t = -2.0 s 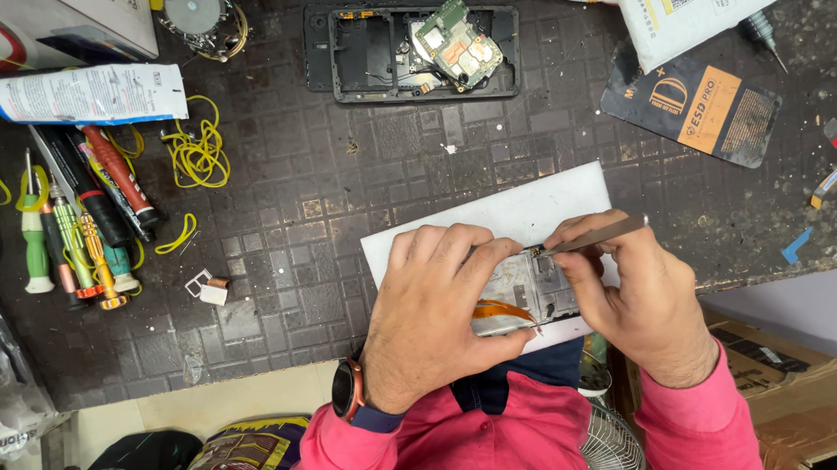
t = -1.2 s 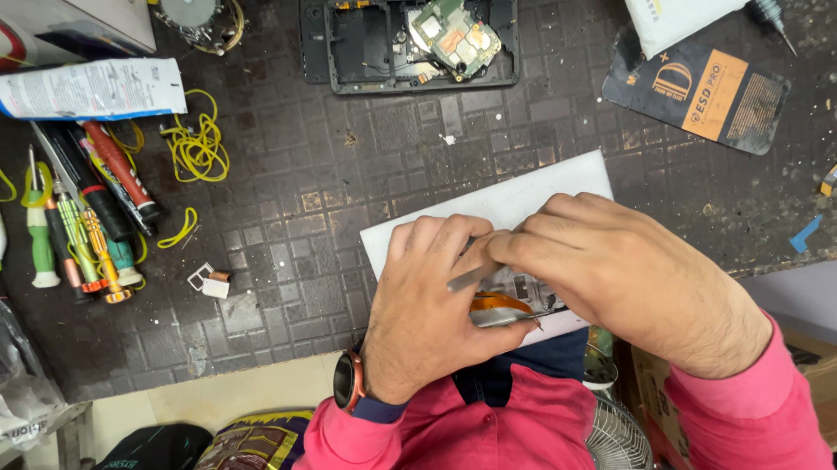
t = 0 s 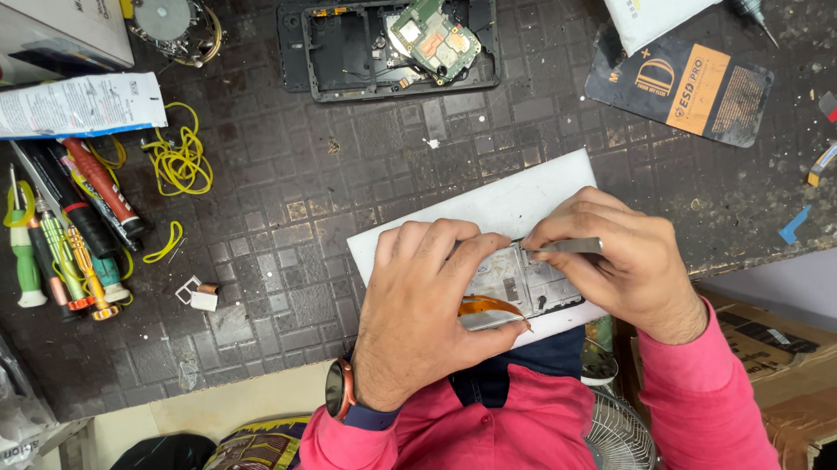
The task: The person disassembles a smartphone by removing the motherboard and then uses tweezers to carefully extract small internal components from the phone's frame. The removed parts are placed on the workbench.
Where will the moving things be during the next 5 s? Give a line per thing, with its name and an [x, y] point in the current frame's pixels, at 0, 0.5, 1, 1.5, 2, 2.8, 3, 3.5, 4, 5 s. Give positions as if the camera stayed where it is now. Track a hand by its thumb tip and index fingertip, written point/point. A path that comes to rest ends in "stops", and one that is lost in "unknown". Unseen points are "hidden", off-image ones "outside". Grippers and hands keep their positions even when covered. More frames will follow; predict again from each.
phone frame with orange flex cable: [500, 283] [498, 287] [513, 290] [515, 291] [520, 292] [570, 335] [532, 316] [521, 258] stops
metal tweezers: [562, 245] [536, 265] [469, 263] [455, 262] [712, 260] [735, 283] [737, 278] [695, 272] [673, 269] [606, 304]
white foam pad: [487, 255] [487, 255] [487, 255] [487, 255] [487, 255] [487, 255] [487, 255] [487, 255] [499, 264] [529, 256]
left hand: [517, 329]/[499, 242] [519, 327]/[498, 241] [526, 328]/[495, 246] [520, 328]/[492, 252] [524, 332]/[509, 241] [588, 349]/[506, 268] [558, 329]/[478, 270] [582, 423]/[560, 402] [460, 355]/[431, 317] [483, 307]/[444, 215]
right hand: [541, 256]/[541, 238] [549, 256]/[525, 243] [526, 258]/[516, 244] [535, 258]/[510, 242] [605, 245]/[633, 245] [707, 245]/[693, 243] [726, 248]/[697, 239] [701, 255]/[662, 230] [646, 261]/[666, 232] [584, 309]/[580, 283]

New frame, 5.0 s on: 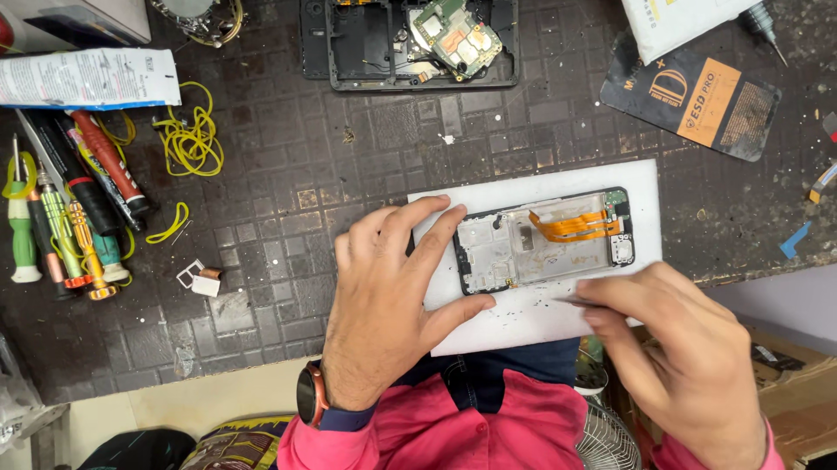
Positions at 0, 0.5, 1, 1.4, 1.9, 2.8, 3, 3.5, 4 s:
metal tweezers: [615, 307] [608, 284] [609, 287] [605, 289] [607, 274] [610, 292] [608, 284] [606, 298] [611, 300]
right hand: [591, 311]/[590, 285] [551, 304]/[556, 283] [544, 298]/[544, 279] [541, 305]/[547, 291] [548, 295]/[546, 275] [545, 299]/[543, 279] [546, 299]/[543, 279] [542, 298]/[539, 279] [540, 302]/[536, 279]

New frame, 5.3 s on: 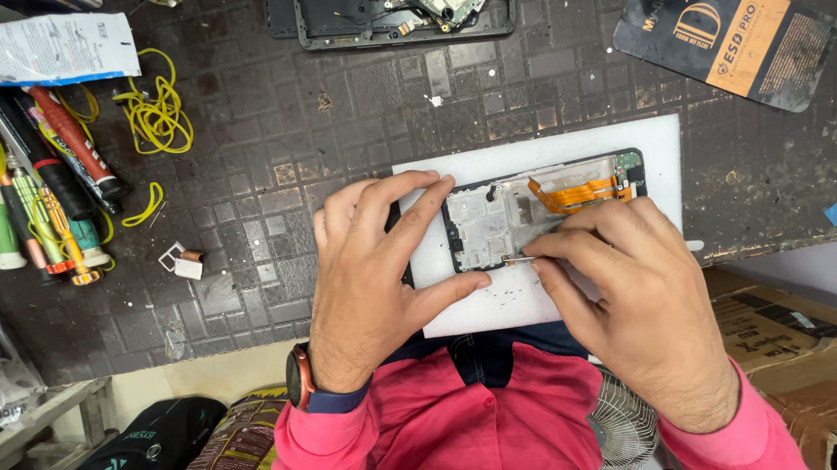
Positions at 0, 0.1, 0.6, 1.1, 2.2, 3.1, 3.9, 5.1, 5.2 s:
right hand: [542, 269]/[540, 248] [541, 267]/[540, 250] [540, 260]/[542, 247] [542, 263]/[543, 249] [541, 267]/[541, 251] [541, 273]/[540, 247] [541, 271]/[543, 247] [527, 275]/[530, 248] [526, 272]/[529, 246]

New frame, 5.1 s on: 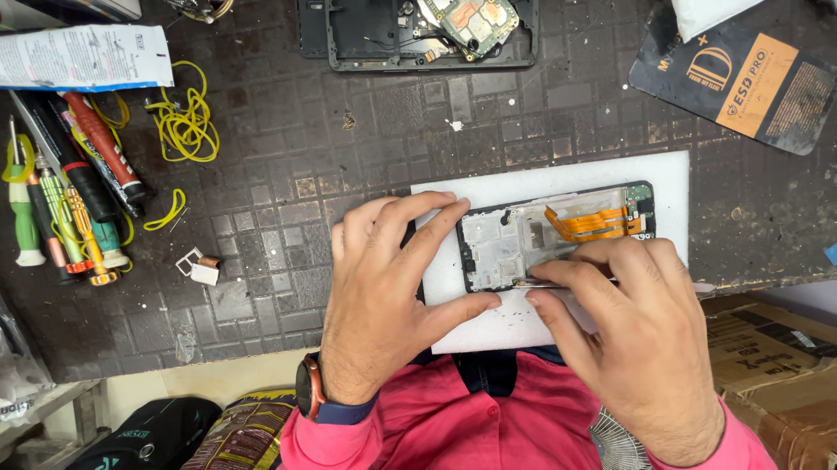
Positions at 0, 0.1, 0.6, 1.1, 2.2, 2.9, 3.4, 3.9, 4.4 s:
phone frame with orange flex cable: [557, 238] [556, 238] [555, 238] [557, 237] [561, 238] [561, 247] [566, 262] [565, 256] [561, 253]
metal tweezers: [612, 286] [610, 285] [606, 281] [607, 277] [587, 300] [561, 287] [565, 302] [574, 298] [577, 293]
left hand: [491, 306]/[463, 206] [492, 305]/[463, 205] [491, 305]/[462, 206] [493, 306]/[463, 206] [493, 304]/[465, 208] [487, 314]/[461, 217] [496, 325]/[470, 229] [497, 323]/[466, 224] [496, 319]/[463, 219]
right hand: [539, 297]/[545, 272] [539, 294]/[543, 270] [537, 290]/[544, 269] [540, 285]/[545, 270] [531, 316]/[524, 280] [526, 306]/[530, 286] [527, 317]/[526, 298] [528, 310]/[525, 286] [533, 303]/[531, 285]

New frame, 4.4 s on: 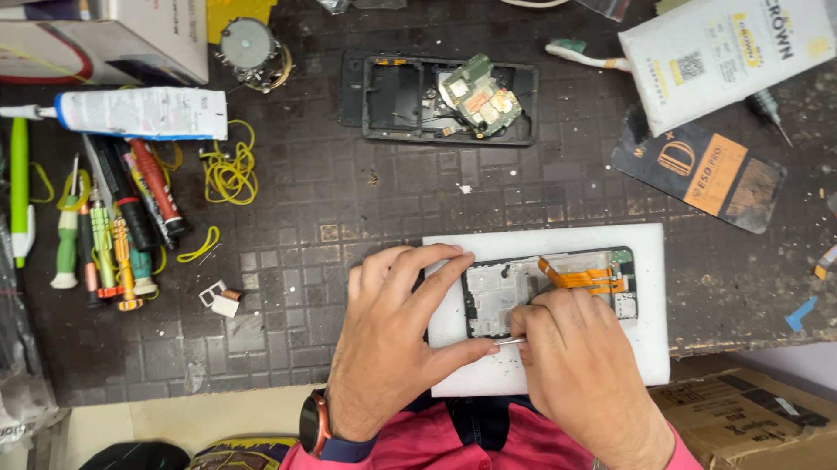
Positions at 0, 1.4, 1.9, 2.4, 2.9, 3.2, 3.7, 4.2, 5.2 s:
phone frame with orange flex cable: [549, 291] [551, 291] [551, 289] [553, 289] [558, 289] [561, 290] [583, 335] [577, 339] [583, 329]
metal tweezers: [562, 332] [565, 336] [566, 337] [582, 359] [650, 339] [659, 346] [706, 370] [683, 368] [760, 359]
left hand: [492, 350]/[466, 257] [492, 348]/[468, 257] [492, 349]/[468, 257] [494, 348]/[469, 258] [499, 352]/[467, 253] [496, 347]/[466, 254] [474, 337]/[465, 256] [488, 368]/[471, 303] [502, 361]/[512, 348]
right hand: [523, 340]/[522, 322] [520, 348]/[521, 326] [523, 343]/[524, 321] [541, 344]/[562, 324] [600, 328]/[615, 306] [602, 317]/[629, 302] [644, 334]/[670, 328] [626, 348]/[647, 327] [808, 398]/[791, 394]

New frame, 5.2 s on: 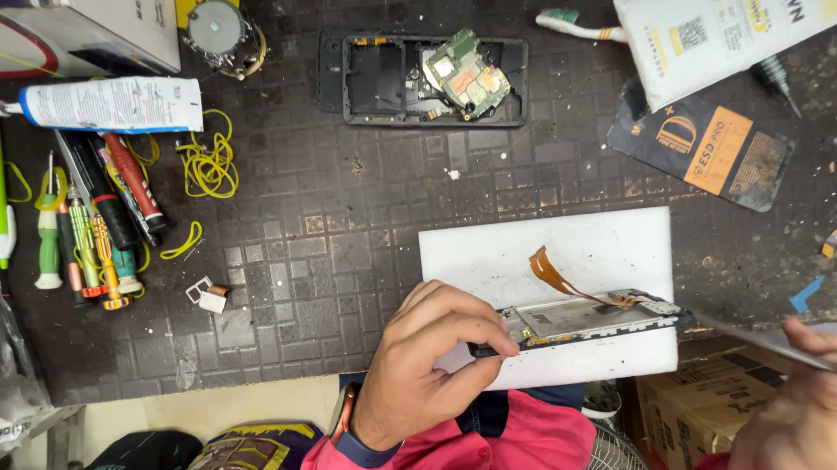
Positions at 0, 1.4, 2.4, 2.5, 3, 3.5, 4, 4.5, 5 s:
metal tweezers: [765, 342] [738, 401] [733, 385] [730, 374] [716, 354] [719, 398] [722, 362] [706, 339] [713, 341]
right hand: [815, 382]/[797, 377] [654, 361]/[697, 363] [641, 353]/[699, 355] [649, 352]/[703, 350] [650, 362]/[692, 343] [630, 375]/[672, 371] [637, 362]/[698, 346] [649, 355]/[687, 335] [680, 354]/[705, 332]

